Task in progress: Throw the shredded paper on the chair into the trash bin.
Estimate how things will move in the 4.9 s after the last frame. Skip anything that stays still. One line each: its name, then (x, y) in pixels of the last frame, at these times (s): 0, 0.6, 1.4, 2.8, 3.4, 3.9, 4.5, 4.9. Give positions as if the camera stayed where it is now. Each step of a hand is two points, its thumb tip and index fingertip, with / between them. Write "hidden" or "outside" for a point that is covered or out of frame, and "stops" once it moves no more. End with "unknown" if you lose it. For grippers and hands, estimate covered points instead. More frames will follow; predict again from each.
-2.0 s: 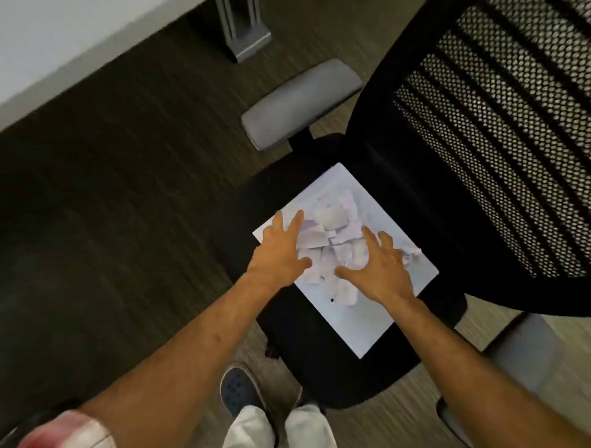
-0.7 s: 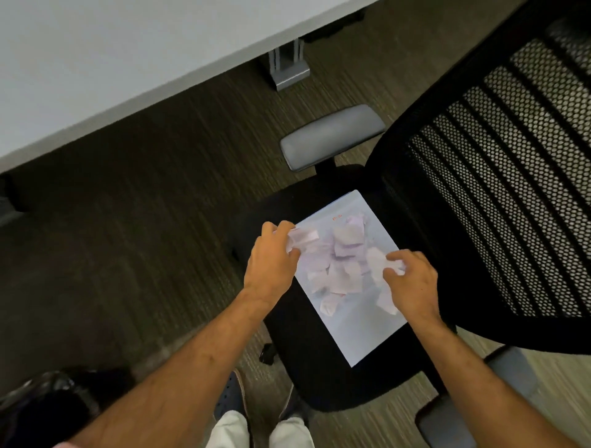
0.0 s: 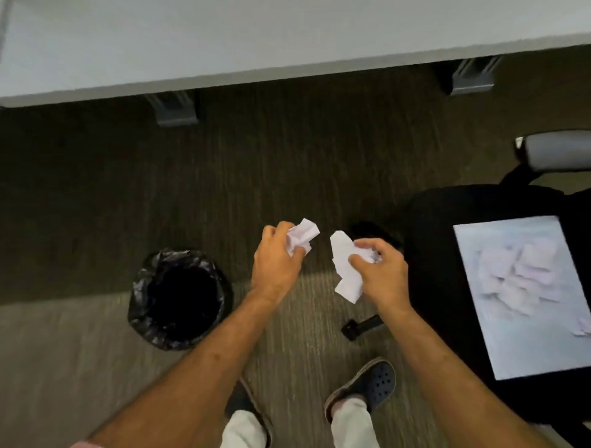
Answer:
handful of paper scraps: (301, 236) (155, 323) (176, 305) hidden hidden hidden hidden hidden
handful of paper scraps: (349, 265) (187, 322) hidden hidden hidden hidden hidden hidden
handful of paper scraps: hidden hidden hidden (498, 268) (500, 258) (476, 267) (427, 248) (277, 254)
handful of paper scraps: hidden hidden hidden (530, 251) (552, 279) (505, 277) (534, 269) (319, 255)
left hand: (304, 244)/(295, 228) (163, 328)/(156, 321) (227, 284)/(212, 261) (491, 272)/(502, 252) (495, 266)/(502, 247) (469, 275)/(477, 258) (423, 257)/(429, 234) (274, 266)/(272, 245)
right hand: (352, 255)/(355, 244) (190, 316)/(189, 310) (259, 283)/(277, 265) (513, 257)/(529, 249) (537, 287)/(542, 274) (497, 286)/(514, 275) (532, 278)/(529, 266) (325, 259)/(324, 248)

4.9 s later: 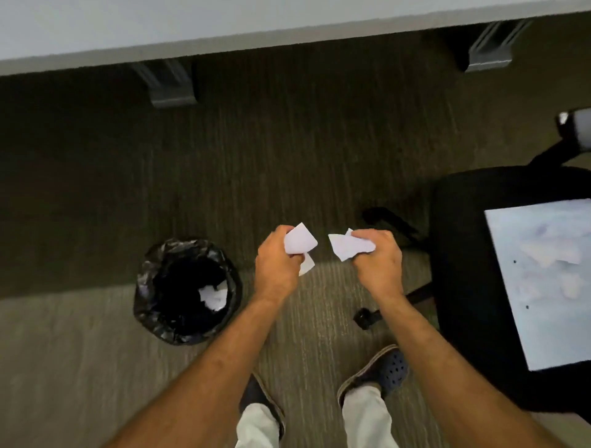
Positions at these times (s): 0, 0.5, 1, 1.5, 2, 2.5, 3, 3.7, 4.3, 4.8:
handful of paper scraps: (300, 244) (168, 306) (191, 299) hidden hidden hidden hidden hidden hidden hidden
handful of paper scraps: (349, 245) (199, 302) (196, 298) hidden hidden hidden hidden hidden hidden hidden
handful of paper scraps: hidden hidden hidden hidden (552, 253) (552, 253) (549, 257) (540, 272) (531, 299) (513, 263)
small crumpled paper scraps: outside outside outside outside outside outside (576, 298) (590, 230) (574, 251) outside
left hand: (298, 258)/(295, 235) (169, 314)/(164, 303) (190, 311)/(165, 300) (232, 298)/(219, 283) (460, 251)/(448, 218) (559, 268)/outside (529, 260)/(557, 243) (550, 276)/(556, 262) (526, 302)/(549, 283) (531, 262)/(546, 256)
right hand: (355, 249)/(352, 237) (208, 308)/(206, 305) (201, 315)/(211, 282) (324, 291)/(326, 266) (535, 267)/(544, 249) outside (587, 301)/(587, 296) outside (578, 254)/(580, 247) outside

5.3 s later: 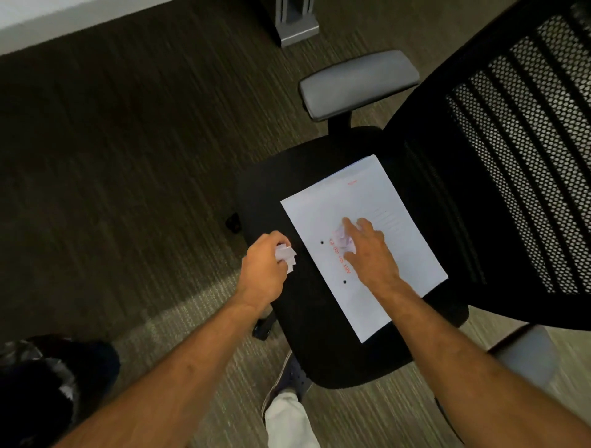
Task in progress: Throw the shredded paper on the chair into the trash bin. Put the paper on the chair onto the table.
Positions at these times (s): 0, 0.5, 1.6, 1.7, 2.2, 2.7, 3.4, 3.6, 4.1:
handful of paper scraps: (285, 256) (232, 269) (64, 416) (66, 395) (66, 395) hidden hidden hidden hidden
small crumpled paper scraps: (346, 239) (341, 243) (22, 419) (19, 417) hidden hidden hidden hidden hidden
white paper folder with red print: (365, 246) (365, 246) (365, 246) (365, 246) (365, 246) (365, 246) (339, 257) (284, 253) outside
left hand: (283, 260)/(289, 247) (216, 282)/(221, 265) (7, 447)/outside (9, 447)/outside (66, 352)/(62, 328) (312, 272)/(298, 251) (295, 266)/(294, 247) (215, 260)/(221, 233) unknown
right hand: (348, 255)/(348, 222) (327, 241)/(330, 242) (19, 428)/(36, 400) (36, 416)/(49, 396) (180, 305)/(184, 294) (402, 256)/(421, 237) (398, 259)/(402, 257) (357, 265)/(362, 257) outside

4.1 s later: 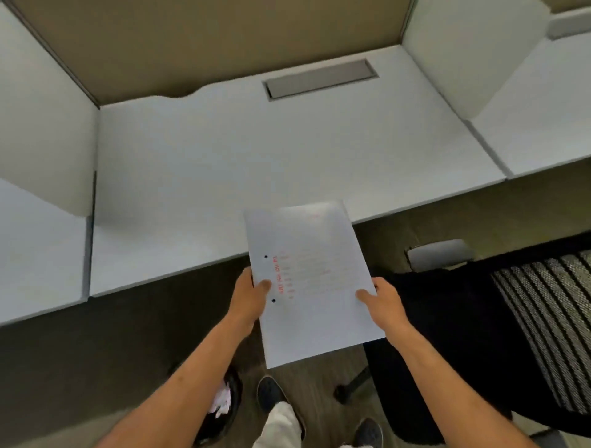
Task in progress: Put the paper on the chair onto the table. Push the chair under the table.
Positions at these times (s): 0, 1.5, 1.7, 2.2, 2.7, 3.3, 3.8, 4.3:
white paper folder with red print: (311, 280) (233, 99) (235, 113) stops
left hand: (270, 281)/(267, 269) (203, 102)/(202, 96) (206, 115)/(205, 111) (207, 109)/(195, 106) (201, 58)/(186, 50) (238, 140)/(217, 122) (340, 255)/(321, 228) (563, 328)/(513, 298)
right hand: (359, 290)/(362, 284) (265, 103)/(262, 101) (264, 115)/(261, 113) (262, 107)/(269, 104) (257, 53)/(260, 44) (353, 124)/(354, 104) (534, 267)/(527, 238) outside

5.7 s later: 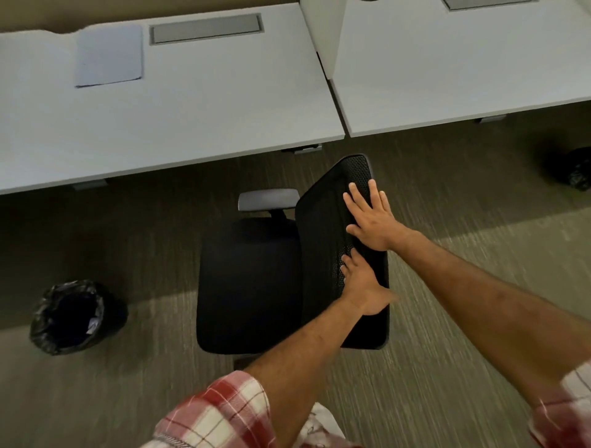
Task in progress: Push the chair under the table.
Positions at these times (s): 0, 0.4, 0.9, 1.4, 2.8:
black mesh office chair: (300, 272) (265, 264) (222, 248) (208, 243) (187, 203)
left hand: (398, 301)/(349, 251) (315, 324)/(298, 261) (181, 302)/(180, 285) (107, 268)/(114, 270) (68, 156)/(78, 164)
right hand: (349, 226)/(348, 193) (300, 237)/(301, 221) (219, 252)/(230, 251) (191, 235)/(217, 238) (144, 144)/(168, 160)

